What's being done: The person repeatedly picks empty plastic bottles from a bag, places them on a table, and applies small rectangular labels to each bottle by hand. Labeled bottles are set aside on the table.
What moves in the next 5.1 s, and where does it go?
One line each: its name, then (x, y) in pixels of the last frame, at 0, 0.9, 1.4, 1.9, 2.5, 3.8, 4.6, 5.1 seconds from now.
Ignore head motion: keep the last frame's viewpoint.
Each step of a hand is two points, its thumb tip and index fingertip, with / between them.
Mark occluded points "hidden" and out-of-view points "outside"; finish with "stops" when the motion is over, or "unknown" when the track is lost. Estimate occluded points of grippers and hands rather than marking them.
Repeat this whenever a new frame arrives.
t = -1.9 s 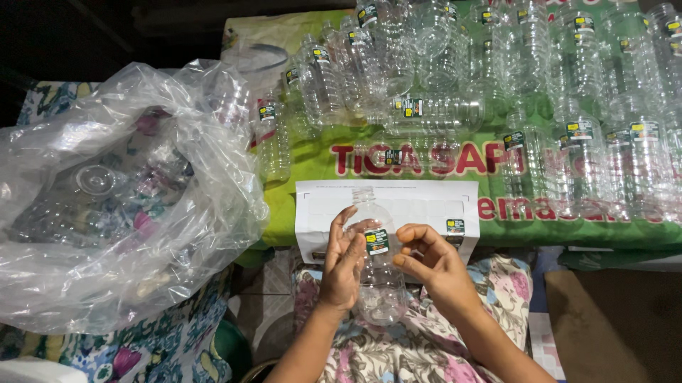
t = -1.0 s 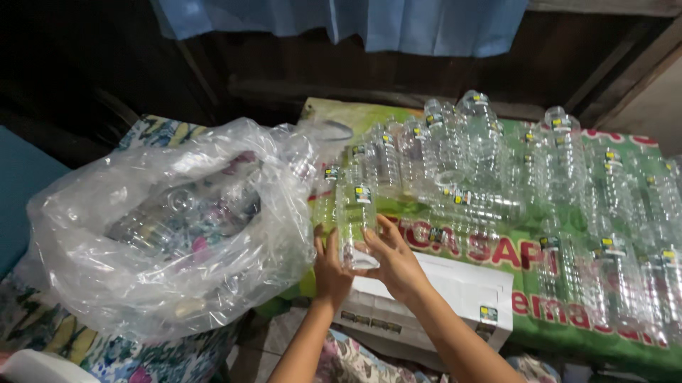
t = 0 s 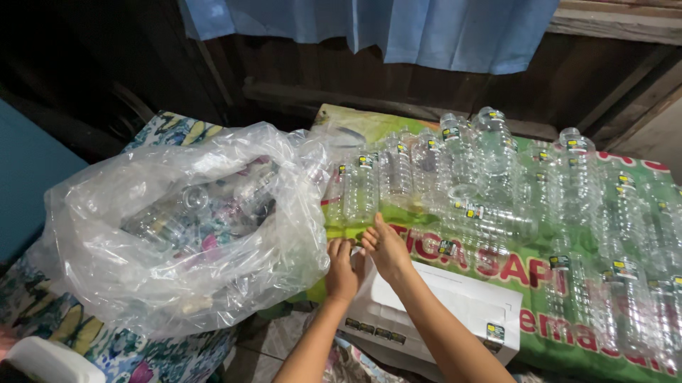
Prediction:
clear plastic bottle: hidden (244, 195) (244, 195) (248, 211) (376, 278) (478, 280) (477, 283) (488, 296)
small black and yellow label: (496, 332) (496, 332) (496, 332) (496, 332) (496, 332) (496, 332) (511, 335) (525, 315)
left hand: (362, 251)/(353, 241) (275, 255)/(269, 244) (246, 214)/(230, 187) (260, 238)/(229, 230) (385, 312)/(365, 267) (472, 307)/(462, 266) (472, 306)/(460, 271) (477, 308)/(465, 267)
right hand: (379, 215)/(374, 224) (333, 263)/(332, 256) (296, 261)/(293, 253) (288, 256)/(291, 237) (383, 291)/(384, 264) (519, 337)/(521, 329) (532, 336)/(534, 334) (553, 323)/(548, 317)

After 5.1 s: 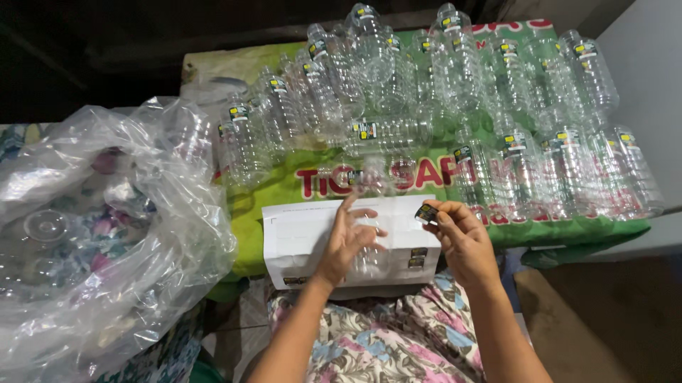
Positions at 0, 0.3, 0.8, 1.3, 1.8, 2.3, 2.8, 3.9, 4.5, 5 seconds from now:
clear plastic bottle: (369, 220) (371, 246) (370, 255) (363, 262) (359, 263) stops
small black and yellow label: (426, 213) (410, 225) (387, 253) (380, 267) (376, 267) (375, 265) (373, 265) (369, 264) stops
left hand: (369, 233)/(356, 193) (367, 263)/(355, 206) (369, 264)/(351, 211) (358, 262)/(345, 216) (358, 265)/(343, 213) (357, 266)/(342, 214) (355, 261)/(342, 214) stops
right hand: (442, 215)/(438, 211) (424, 227)/(424, 218) (406, 255)/(400, 250) (390, 260)/(388, 246) (387, 261)/(388, 248) (386, 260)/(387, 248) (383, 258)/(386, 248) (381, 259)/(384, 249) (389, 251)/(387, 244) (382, 254)/(385, 241)

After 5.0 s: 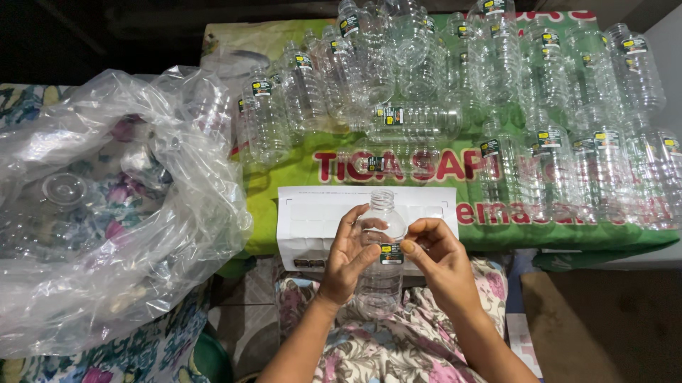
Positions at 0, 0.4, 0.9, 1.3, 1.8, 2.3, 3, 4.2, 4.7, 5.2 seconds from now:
clear plastic bottle: (380, 253) (380, 253) (363, 237) (345, 183) (288, 92) (281, 93) (284, 85) stops
clear plastic bottle: hidden hidden hidden hidden hidden hidden hidden (45, 226) (158, 233) (341, 240)
small black and yellow label: (391, 253) (388, 251) (362, 223) (354, 162) (273, 59) (267, 63) (270, 55) stops
left hand: (378, 249)/(369, 204) (376, 247)/(368, 203) (341, 221)/(338, 193) (318, 195)/(308, 176) (315, 190)/(307, 181) (315, 193)/(307, 183) (292, 186)/(294, 176) (69, 210)/outside (176, 246)/(136, 219) (308, 268)/(321, 213)
right hand: (407, 244)/(411, 231) (405, 243)/(409, 233) (392, 256)/(397, 222) (367, 212)/(366, 184) (281, 107)/(309, 89) (277, 99)/(303, 89) (294, 194)/(291, 185) (167, 241)/(146, 228) (191, 212)/(186, 195) (387, 201)/(374, 180)

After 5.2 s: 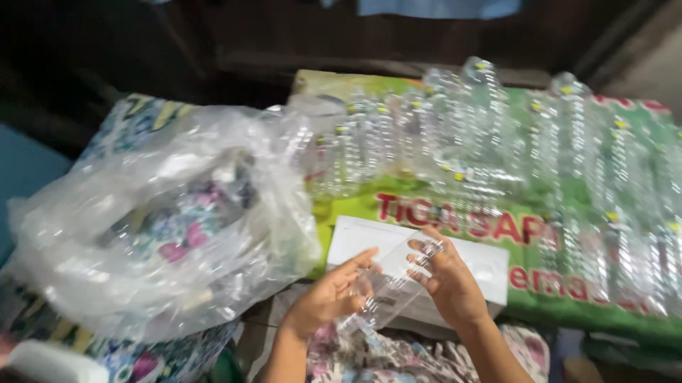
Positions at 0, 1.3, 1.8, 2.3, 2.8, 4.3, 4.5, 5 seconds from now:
clear plastic bottle: (392, 282) (412, 236) (428, 245) (437, 242) (439, 243) (437, 243) (437, 243) (440, 249)
small black and yellow label: hidden (475, 291) (486, 276) (483, 273) (483, 273) (481, 270) (496, 273) (492, 259)
white label backing sheet: (416, 272) (421, 255) (428, 251) (439, 245) (450, 253) stops
left hand: (364, 304)/(377, 251) (419, 264)/(412, 235) (434, 277)/(429, 241) (444, 268)/(432, 243) (446, 269)/(433, 244) (444, 269)/(430, 243) (444, 269)/(430, 243) (437, 270)/(448, 254)
right hand: (443, 254)/(429, 228) (482, 269)/(511, 242) (502, 241)/(511, 237) (505, 278)/(504, 268) (486, 284)/(494, 265) (483, 277)/(488, 277) (500, 274)/(498, 275) (496, 274)/(500, 272)

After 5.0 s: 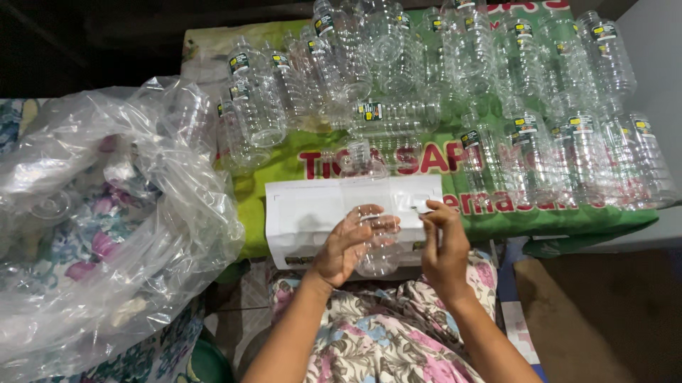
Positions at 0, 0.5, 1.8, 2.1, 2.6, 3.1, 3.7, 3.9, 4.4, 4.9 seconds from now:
clear plastic bottle: (369, 211) (358, 219) (387, 249) (377, 252) (371, 251) stops
small black and yellow label: (422, 206) (397, 221) (419, 179) (412, 188) (407, 233) (392, 238) (387, 244) (386, 244) (382, 246) (380, 247)
left hand: (367, 233)/(379, 212) (351, 237)/(373, 216) (387, 275)/(397, 244) (380, 254)/(368, 219) (366, 242)/(359, 217) (369, 245)/(357, 213) (366, 246)/(358, 214) (366, 247)/(351, 209) (362, 240)/(352, 210) (364, 242)/(352, 211)
right hand: (428, 220)/(431, 217) (401, 239)/(405, 230) (396, 233)/(421, 183) (396, 232)/(417, 196) (419, 236)/(417, 228) (410, 244)/(405, 238) (400, 245)/(401, 228) (399, 246)/(403, 232) (396, 246)/(399, 233) (393, 248)/(398, 236)

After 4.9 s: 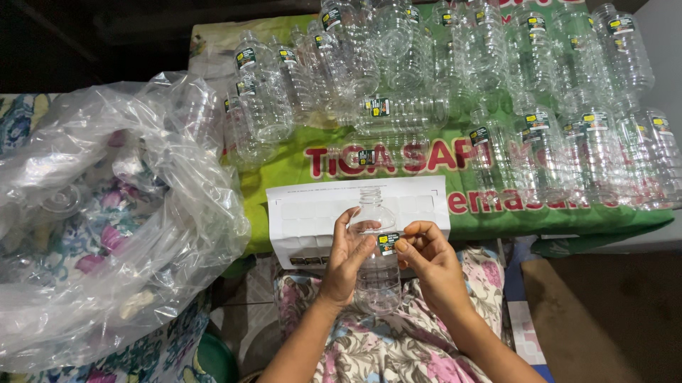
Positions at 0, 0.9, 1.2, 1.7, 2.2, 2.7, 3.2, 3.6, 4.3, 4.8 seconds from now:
clear plastic bottle: (375, 251) (360, 252) (363, 258) (375, 262) (367, 269) (380, 267) (377, 268) (365, 272) (374, 268) (372, 258)
small black and yellow label: (388, 244) (396, 253) (373, 276) (417, 189) (394, 193) (406, 189) (398, 192) (396, 190) (414, 223) (392, 249)
left hand: (372, 238)/(360, 208) (329, 220)/(369, 206) (342, 241)/(364, 206) (364, 246)/(366, 209) (344, 239)/(376, 216) (364, 240)/(378, 212) (382, 252)/(374, 216) (348, 245)/(380, 222) (365, 246)/(370, 214) (360, 241)/(353, 208)
right hand: (401, 245)/(406, 233) (408, 253)/(404, 240) (390, 274)/(387, 263) (420, 224)/(423, 201) (394, 256)/(406, 200) (397, 252)/(416, 198) (397, 249)/(408, 201) (395, 252)/(408, 199) (424, 237)/(430, 218) (405, 252)/(407, 239)

